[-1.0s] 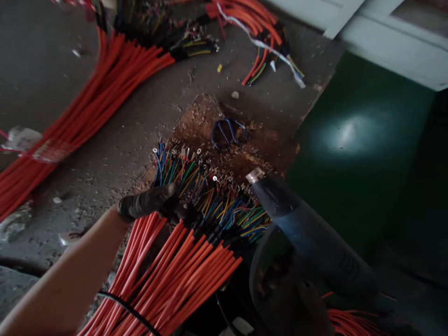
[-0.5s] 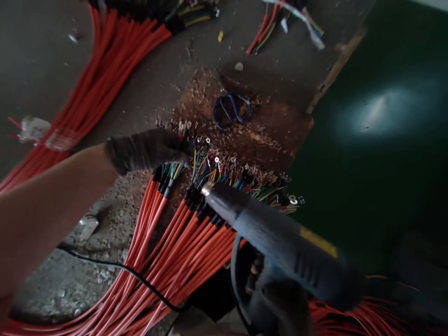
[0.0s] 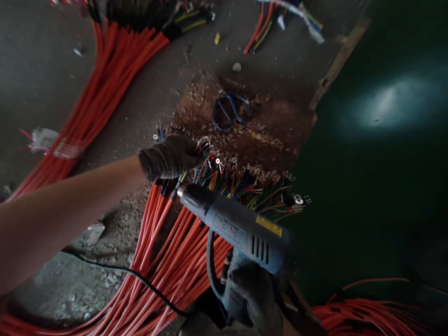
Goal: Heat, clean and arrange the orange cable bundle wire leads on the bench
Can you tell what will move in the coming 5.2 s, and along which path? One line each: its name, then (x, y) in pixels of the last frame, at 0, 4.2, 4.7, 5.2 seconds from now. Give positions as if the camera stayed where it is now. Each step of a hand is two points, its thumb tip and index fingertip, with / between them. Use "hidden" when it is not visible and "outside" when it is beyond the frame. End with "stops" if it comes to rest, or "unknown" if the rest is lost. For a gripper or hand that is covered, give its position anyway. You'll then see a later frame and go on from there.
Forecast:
blue heat gun: (242, 238) hidden (224, 221) hidden
orange cable bundle with colored wire leads: (165, 275) (163, 260) (164, 256) (171, 259)
left hand: (198, 161)/(191, 165) (155, 201)/(155, 195) (151, 201)/(156, 198) (166, 189)/(165, 181)

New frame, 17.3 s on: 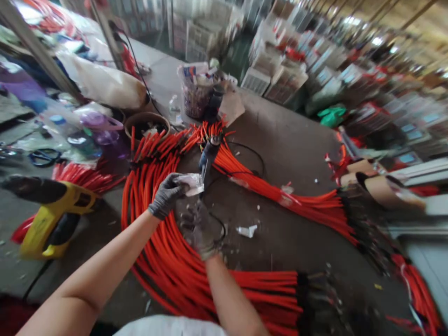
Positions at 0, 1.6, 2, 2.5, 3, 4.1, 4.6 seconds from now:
small white label in clear plastic: (190, 183) (195, 253) (194, 258) (191, 278) stops
left hand: (188, 182)/(181, 179) (183, 263)/(183, 263) (188, 264)/(190, 264) (37, 256)/(48, 247) outside unknown

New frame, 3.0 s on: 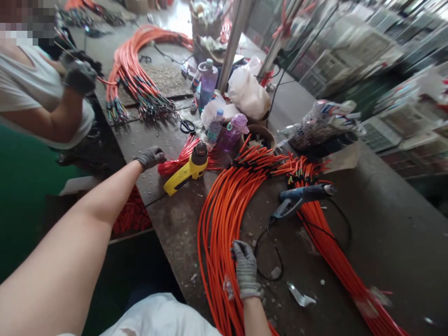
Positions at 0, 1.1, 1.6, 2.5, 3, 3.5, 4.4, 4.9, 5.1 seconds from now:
orange cable bundle with colored wire leads: (224, 285) (224, 285) (224, 285) (220, 277) (232, 282) (225, 280) (231, 285) (239, 291) (243, 293)
red plastic tie string: hidden hidden (251, 279) (271, 280) (239, 278) (199, 276) (254, 276) (257, 282) (264, 284)

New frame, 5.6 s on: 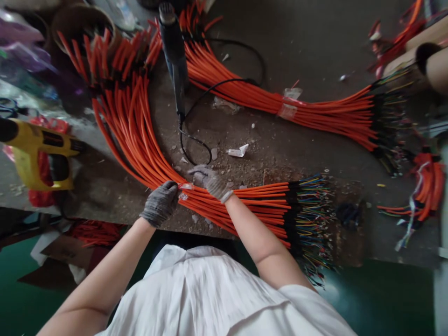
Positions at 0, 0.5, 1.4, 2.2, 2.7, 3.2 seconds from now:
orange cable bundle with colored wire leads: (185, 194) (180, 193) (175, 190) (188, 194) (197, 196) (188, 194)
red plastic tie string: (183, 188) (173, 191) (166, 185) (191, 193) (205, 197) (189, 187)
left hand: (180, 188)/(181, 192) (172, 200)/(171, 203) (166, 186)/(164, 189) unknown
right hand: (190, 181)/(182, 181) (186, 182)/(186, 183) (175, 191)/(178, 191) unknown

